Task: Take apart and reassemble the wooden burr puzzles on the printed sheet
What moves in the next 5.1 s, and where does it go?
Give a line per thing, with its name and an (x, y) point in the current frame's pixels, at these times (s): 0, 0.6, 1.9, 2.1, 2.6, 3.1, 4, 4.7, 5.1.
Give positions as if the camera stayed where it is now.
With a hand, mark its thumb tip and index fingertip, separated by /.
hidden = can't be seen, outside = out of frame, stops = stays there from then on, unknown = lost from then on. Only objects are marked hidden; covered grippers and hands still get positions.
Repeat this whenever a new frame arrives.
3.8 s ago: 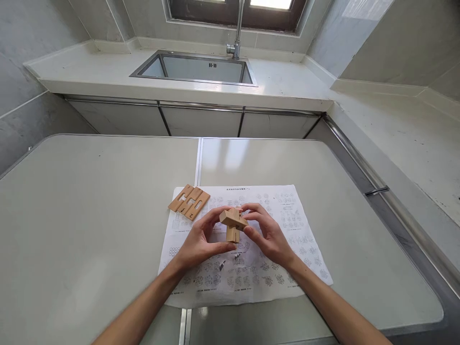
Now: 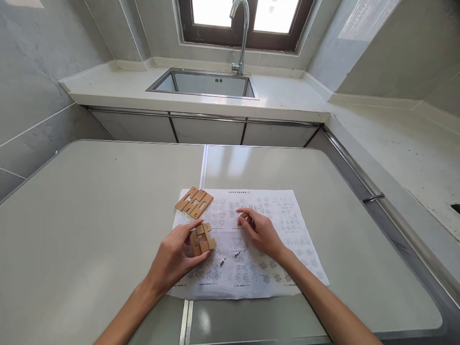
light wooden block with wide notch: (195, 241) (167, 238) (174, 238) stops
light wooden notched block: (202, 239) (175, 233) (181, 231) stops
light wooden block with narrow notch: (209, 236) (182, 228) (186, 224) stops
left hand: (207, 248)/(203, 221) (186, 236)/(172, 218) (167, 192)/(161, 205) (168, 192)/(161, 206) (169, 193)/(164, 206) (170, 193)/(165, 206) (171, 193)/(165, 205) (171, 194)/(167, 206) (193, 208)/(182, 201)
right hand: (242, 219)/(236, 214) (242, 221)/(236, 216) (242, 220)/(236, 218) (242, 220)/(236, 219) (243, 220)/(241, 226) (244, 222)/(243, 228) (245, 224)/(248, 229) (243, 223)/(249, 229) (251, 220)/(258, 227)

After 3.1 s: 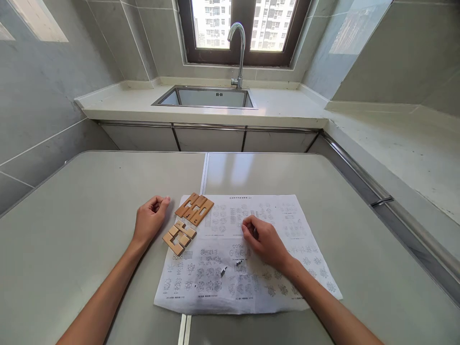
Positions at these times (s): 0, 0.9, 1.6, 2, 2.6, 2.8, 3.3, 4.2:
brown wooden slat with side notch and logo: (186, 205) (186, 205) (186, 205) (186, 205) (193, 201) (200, 202) (231, 216) (231, 216)
brown wooden slat with side notch: (195, 208) (195, 208) (195, 208) (195, 208) (199, 207) (206, 208) (237, 224) (240, 224)
brown wooden slat with oval slot: (202, 213) (202, 213) (202, 213) (202, 213) (205, 211) (212, 214) (243, 232) (250, 230)
left hand: (171, 198)/(165, 211) (172, 198)/(166, 211) (172, 199)/(167, 212) (193, 213)/(183, 207) (204, 218)/(193, 202) (210, 221)/(201, 203) (240, 240)/(233, 218) (236, 232)/(234, 227)
right hand: (245, 228)/(245, 234) (247, 229)/(250, 235) (244, 229)/(251, 235) (253, 225)/(260, 233) (257, 225)/(264, 232) (257, 225)/(264, 232) (257, 225)/(263, 231) (245, 241)/(250, 214)

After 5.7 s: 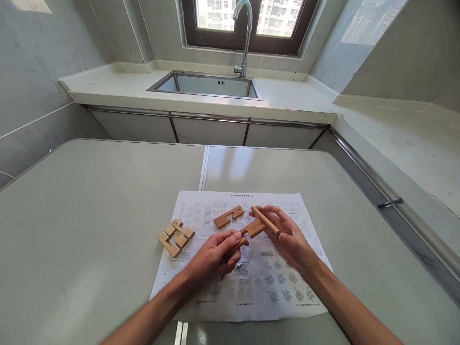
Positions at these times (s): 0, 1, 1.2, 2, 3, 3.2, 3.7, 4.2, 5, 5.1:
brown wooden slat with side notch: (249, 232) (250, 234) (250, 235) (249, 236) (254, 240) (255, 240) (255, 240) (249, 234) (239, 230) (238, 231)
brown wooden slat with oval slot: (266, 222) (265, 226) (265, 228) (262, 231) (253, 241) (255, 240) (255, 241) (250, 235) (241, 229) (241, 230)
left hand: (243, 233)/(246, 248) (244, 234)/(246, 250) (244, 236)/(246, 251) (244, 237)/(247, 252) (248, 241)/(245, 258) (248, 243)/(244, 258) (249, 243)/(245, 258) (243, 237)/(244, 250) (238, 235)/(240, 245) (237, 235)/(240, 245)
right hand: (280, 238)/(264, 211) (274, 247)/(264, 215) (276, 250)/(263, 217) (272, 257)/(262, 221) (260, 273)/(249, 225) (261, 272)/(250, 226) (263, 273)/(249, 226) (274, 233)/(253, 217) (239, 224)/(228, 213) (240, 223)/(228, 213)

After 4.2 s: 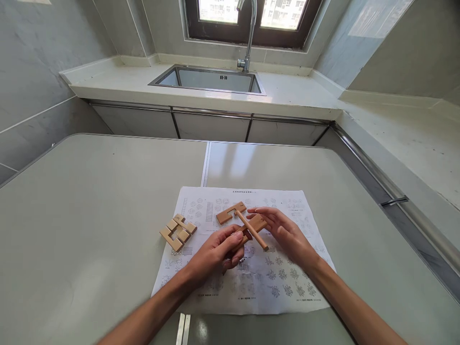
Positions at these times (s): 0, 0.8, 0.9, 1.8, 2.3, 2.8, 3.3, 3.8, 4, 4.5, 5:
brown wooden slat with side notch and logo: (231, 212) (226, 216) (226, 215) (284, 206) (276, 213) (261, 214) (254, 221) (252, 223) (250, 221) (248, 224) (244, 227)
brown wooden slat with side notch: (251, 229) (241, 225) (240, 226) (238, 221) (239, 221) (237, 219) (238, 220) (240, 225) (239, 225) (243, 227) (242, 230)
brown wooden slat with oval slot: (252, 230) (243, 224) (243, 225) (240, 219) (240, 217) (239, 215) (238, 216) (240, 218) (239, 217) (244, 222) (242, 226)
left hand: (245, 233)/(246, 245) (240, 230)/(242, 240) (239, 230)/(242, 240) (237, 225)/(242, 234) (237, 221)/(242, 234) (236, 219)/(237, 234) (237, 221)/(238, 243) (239, 224)/(237, 247) (237, 222)/(233, 245) (246, 234)/(243, 248) (252, 249)/(248, 259)
right hand: (276, 229)/(255, 213) (240, 219)/(229, 209) (242, 219)/(230, 209) (284, 201)/(278, 206) (276, 206)/(269, 219) (268, 219)/(254, 208) (263, 227)/(246, 215) (262, 226)/(246, 217) (261, 226)/(249, 214) (257, 228)/(254, 226) (257, 230)/(254, 230)

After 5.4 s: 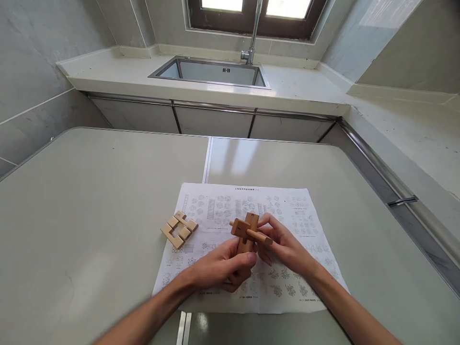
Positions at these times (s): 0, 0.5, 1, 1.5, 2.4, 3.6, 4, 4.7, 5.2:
light wooden block with wide notch: (172, 237) (172, 237) (172, 237) (172, 237) (172, 237) (172, 237) (176, 241) (214, 237) (237, 232)
light wooden notched block: (180, 229) (180, 229) (180, 229) (180, 229) (180, 229) (180, 229) (182, 232) (222, 231) (245, 229)
light wooden block with narrow notch: (186, 221) (186, 221) (186, 221) (186, 221) (186, 221) (186, 221) (188, 223) (228, 224) (252, 225)
brown wooden slat with side notch and logo: (245, 232) (245, 239) (248, 230) (266, 204) (297, 194) stops
brown wooden slat with side notch: (249, 233) (249, 235) (253, 230) (264, 206) (299, 198) stops
brown wooden slat with oval slot: (251, 233) (251, 239) (254, 233) (264, 205) (299, 196) stops
left hand: (259, 258)/(249, 269) (254, 256)/(241, 272) (246, 240)/(244, 264) (243, 237)/(247, 258) (249, 247)/(248, 260) (202, 240)/(190, 229) (195, 232)/(184, 214) (232, 236)/(229, 213) (253, 242)/(256, 213)
right hand: (255, 233)/(260, 235) (257, 237)/(262, 238) (255, 242)/(251, 243) (270, 213)/(269, 228) (299, 195)/(299, 202) (290, 201)/(286, 204) (279, 208)/(279, 212) (271, 216)/(269, 218) (259, 224)/(262, 226)

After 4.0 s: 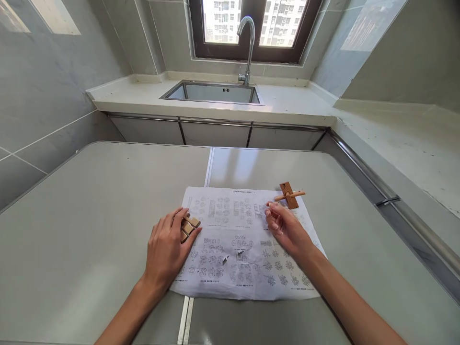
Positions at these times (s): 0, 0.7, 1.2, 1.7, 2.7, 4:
light wooden block with wide notch: (182, 235) (215, 230) (235, 227) (229, 219) (237, 228) (238, 229)
light wooden notched block: (187, 227) (222, 225) (242, 225) (241, 222) (242, 231) (242, 232)
light wooden block with narrow notch: (192, 220) (227, 221) (250, 222) (251, 223) (241, 223) (240, 222)
left hand: (198, 227)/(189, 211) (229, 229)/(227, 209) (249, 237)/(251, 210) (238, 236)/(231, 208) (246, 243)/(241, 213) (247, 245)/(242, 216)
right hand: (270, 205)/(271, 209) (262, 210)/(262, 213) (253, 218)/(256, 221) (250, 236)/(253, 230) (250, 229)/(247, 222) (249, 227)/(246, 220)

